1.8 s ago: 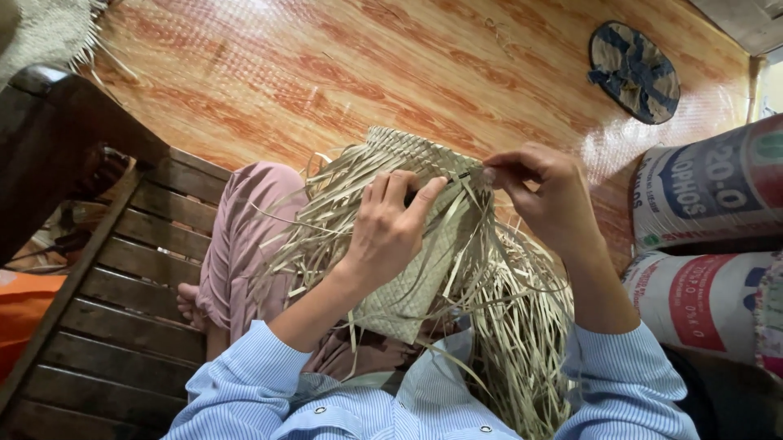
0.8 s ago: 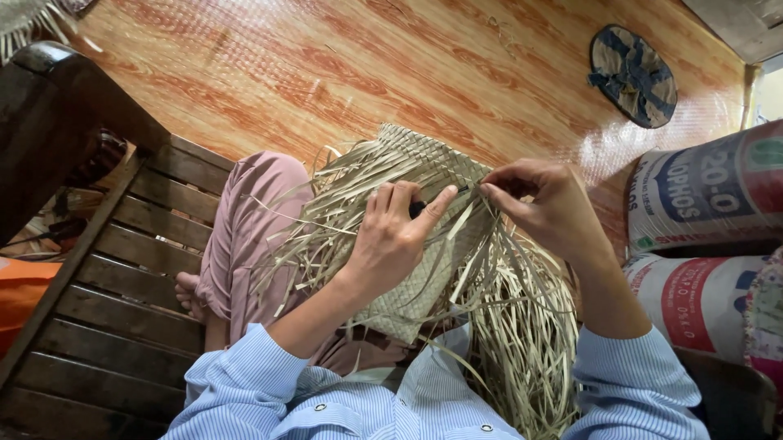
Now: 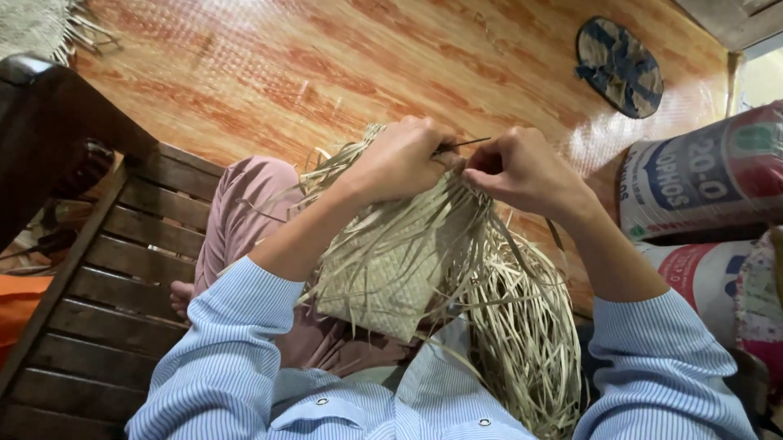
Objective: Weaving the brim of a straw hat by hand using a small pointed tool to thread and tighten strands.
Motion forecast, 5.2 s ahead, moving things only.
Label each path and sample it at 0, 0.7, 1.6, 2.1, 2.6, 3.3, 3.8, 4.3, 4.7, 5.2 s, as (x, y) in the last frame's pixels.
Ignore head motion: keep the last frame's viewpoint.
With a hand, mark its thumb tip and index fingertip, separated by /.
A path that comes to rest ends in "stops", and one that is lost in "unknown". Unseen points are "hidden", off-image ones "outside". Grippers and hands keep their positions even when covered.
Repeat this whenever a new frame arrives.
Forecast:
partly woven straw hat with loose strands: (401, 232) (401, 240) (402, 249) (398, 235) (399, 233) (402, 236) (392, 228) stops
small black pointed weaving tool: (445, 147) (438, 152) (405, 216) hidden hidden (433, 159) (409, 132) (415, 137) (393, 181) (383, 201)
left hand: (459, 166)/(454, 167) (454, 170)/(453, 169) (436, 210)/(444, 205) (314, 264)/(312, 264) (379, 239)/(388, 222) (462, 170)/(467, 162) (453, 157)/(455, 142) (452, 143)/(457, 133) (401, 188)/(401, 181) (393, 192)/(390, 189)
right hand: (462, 180)/(469, 184) (463, 185)/(462, 174) (455, 197)/(449, 181) (456, 176)/(453, 180) (459, 175)/(456, 166) (513, 153)/(513, 130) (469, 145)/(488, 135) (448, 154)/(449, 161) (433, 168)/(452, 113) (427, 188)/(438, 123)

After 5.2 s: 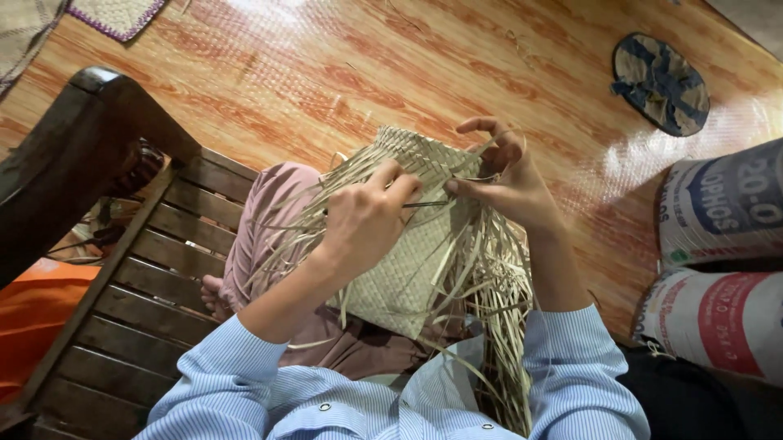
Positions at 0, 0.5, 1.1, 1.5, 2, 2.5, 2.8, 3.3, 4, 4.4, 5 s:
partly woven straw hat with loose strands: (409, 229) (406, 234) (406, 232) (406, 233) (405, 236) (403, 237) (404, 237) (402, 236) (407, 236) (413, 238) (421, 241)
small black pointed weaving tool: (404, 205) (410, 208) (408, 200) (386, 208) (307, 242) (297, 248) (296, 252) (293, 256) (314, 259) (353, 239) (419, 204)
left hand: (413, 197)/(411, 193) (418, 192)/(411, 191) (417, 202)/(407, 197) (383, 219)/(391, 209) (323, 254)/(324, 246) (321, 257)/(321, 259) (322, 263)/(320, 265) (316, 264)/(312, 268) (352, 264)/(354, 258) (397, 220)/(408, 201) (406, 207)/(419, 206)
right hand: (446, 193)/(460, 131) (440, 194)/(457, 138) (438, 179)/(454, 159) (445, 178)/(459, 161) (451, 180)/(464, 165) (442, 207)/(464, 182) (442, 202)/(460, 182) (441, 200)/(459, 182) (454, 189)/(464, 178) (451, 200)/(453, 190) (451, 218)/(455, 199)

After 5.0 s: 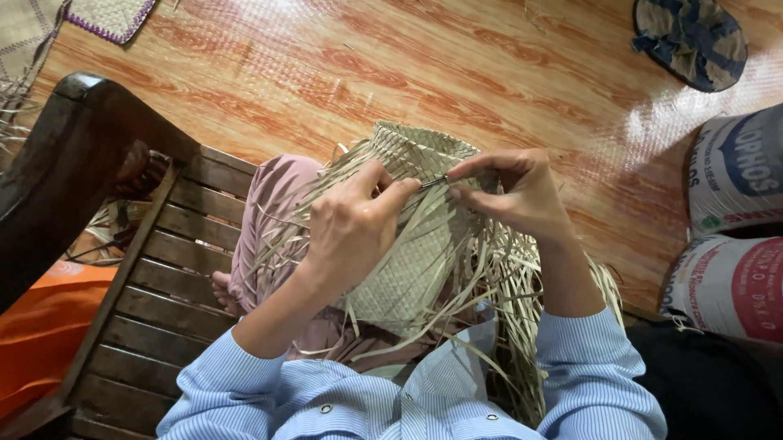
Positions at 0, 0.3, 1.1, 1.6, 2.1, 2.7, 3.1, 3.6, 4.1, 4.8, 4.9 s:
partly woven straw hat with loose strands: (414, 229) (411, 226) (406, 227) (405, 227) (401, 226) (400, 229) (410, 232) (394, 221) (397, 226) (401, 232) (393, 234)
small black pointed weaving tool: (410, 189) (409, 190) (396, 210) (376, 208) (378, 204) (388, 184) (404, 216) (389, 206) (386, 214) (406, 202) (393, 202)
left hand: (396, 193)/(410, 192) (398, 193)/(413, 192) (395, 221)/(395, 217) (395, 215)/(394, 217) (397, 211)/(396, 215) (404, 198)/(398, 183) (389, 230)/(422, 212) (384, 207)/(402, 205) (387, 210)/(406, 205) (393, 202)/(410, 178) (419, 197)/(416, 150)
right hand: (443, 202)/(447, 182) (435, 196)/(440, 180) (436, 188)/(444, 172) (449, 178)/(457, 155) (450, 177)/(459, 148) (440, 172)/(444, 134) (459, 186)/(452, 144) (440, 181)/(436, 138) (439, 191)/(437, 140) (448, 195)/(448, 160) (440, 195)/(446, 166)

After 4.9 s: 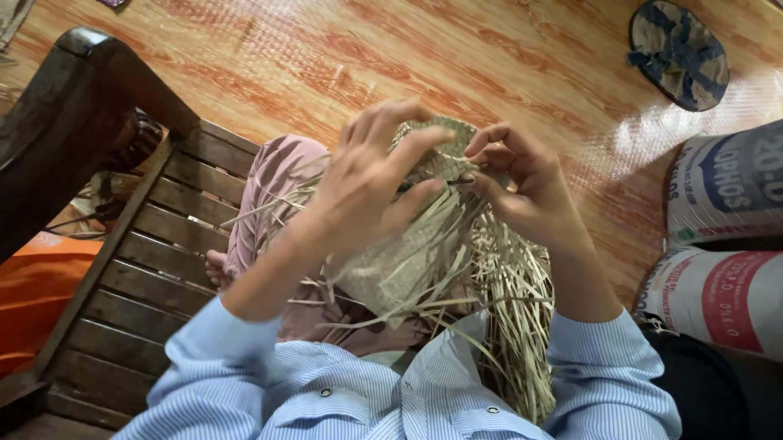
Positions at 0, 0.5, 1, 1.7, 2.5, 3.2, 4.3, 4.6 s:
partly woven straw hat with loose strands: (414, 218) (413, 216) (414, 209) (421, 213) (409, 235) (413, 239) (421, 213) (432, 199)
small black pointed weaving tool: (416, 186) (395, 177) (392, 167) hidden hidden hidden hidden hidden
left hand: (443, 182)/(445, 134) (454, 168)/(456, 155) (452, 145)/(481, 120) (481, 184)/(482, 171) (496, 145)/(469, 173) (495, 178)/(509, 165) (477, 126)/(498, 91) (476, 135)/(483, 101)
right hand: (463, 182)/(472, 153) (440, 216)/(460, 175) (504, 244)/(494, 189) (495, 222)/(505, 212) (688, 234)/(686, 269) (582, 119)/(557, 150) (497, 139)/(507, 140) (474, 174)/(483, 163)

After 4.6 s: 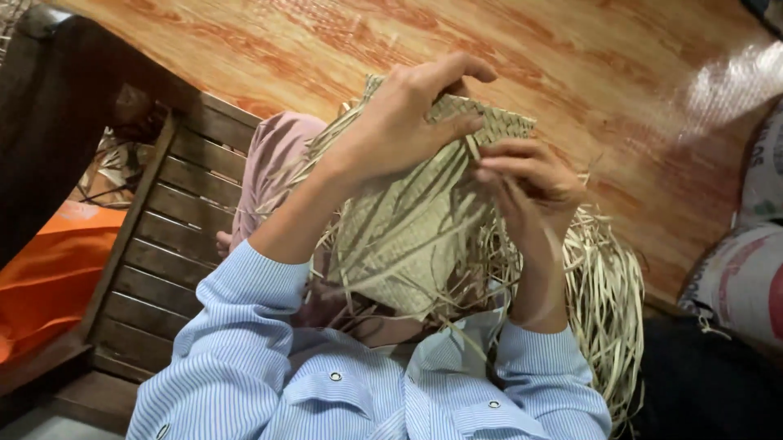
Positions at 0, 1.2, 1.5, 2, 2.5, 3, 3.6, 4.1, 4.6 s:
partly woven straw hat with loose strands: (422, 205) (431, 226) (424, 223) (423, 235) (430, 247) (418, 202) (422, 196) (419, 199) (416, 198)
small black pointed weaving tool: hidden hidden hidden (462, 176) (453, 160) (443, 143) (433, 147) (429, 161) (429, 160)
left hand: (480, 126)/(488, 83) (478, 151)/(494, 136) (461, 144)/(477, 126) (452, 161)/(470, 143) (488, 199)/(497, 174) (426, 156)/(432, 144) (423, 161)/(433, 147) (425, 178)/(447, 148) (422, 181)/(446, 147)
right hand: (475, 175)/(486, 163) (678, 225)/(698, 210) (691, 232)/(681, 207) (765, 231)/(762, 229) (769, 190)/(771, 188) (503, 123)/(498, 116) (502, 128)/(500, 121) (493, 130)/(495, 128) (484, 130)/(488, 126)

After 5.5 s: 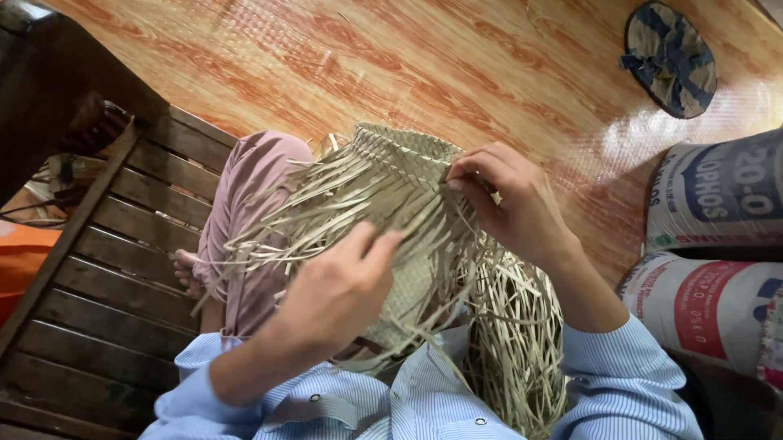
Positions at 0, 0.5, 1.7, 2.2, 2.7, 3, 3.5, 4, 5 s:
partly woven straw hat with loose strands: (404, 230) (388, 251) (380, 256) (386, 253) (380, 263) (383, 263) (389, 261) (389, 271) (408, 257)
small black pointed weaving tool: (426, 168) (430, 157) hidden (387, 216) (382, 222) (388, 215) (434, 196) (280, 267) (157, 323)
left hand: (381, 257)/(404, 227) (442, 192)/(427, 192) (430, 186)/(456, 167) (404, 225)/(393, 218) (420, 238)/(409, 239) (421, 244)/(413, 248) (460, 222)/(446, 227) (299, 280)/(292, 287) (206, 306)/(215, 335)
right hand: (452, 180)/(453, 175) (454, 190)/(455, 190) (451, 200)/(452, 188) (431, 210)/(433, 174) (431, 218)/(420, 177) (435, 226)/(429, 186) (452, 216)/(458, 166) (469, 222)/(461, 188) (481, 212)/(484, 172)

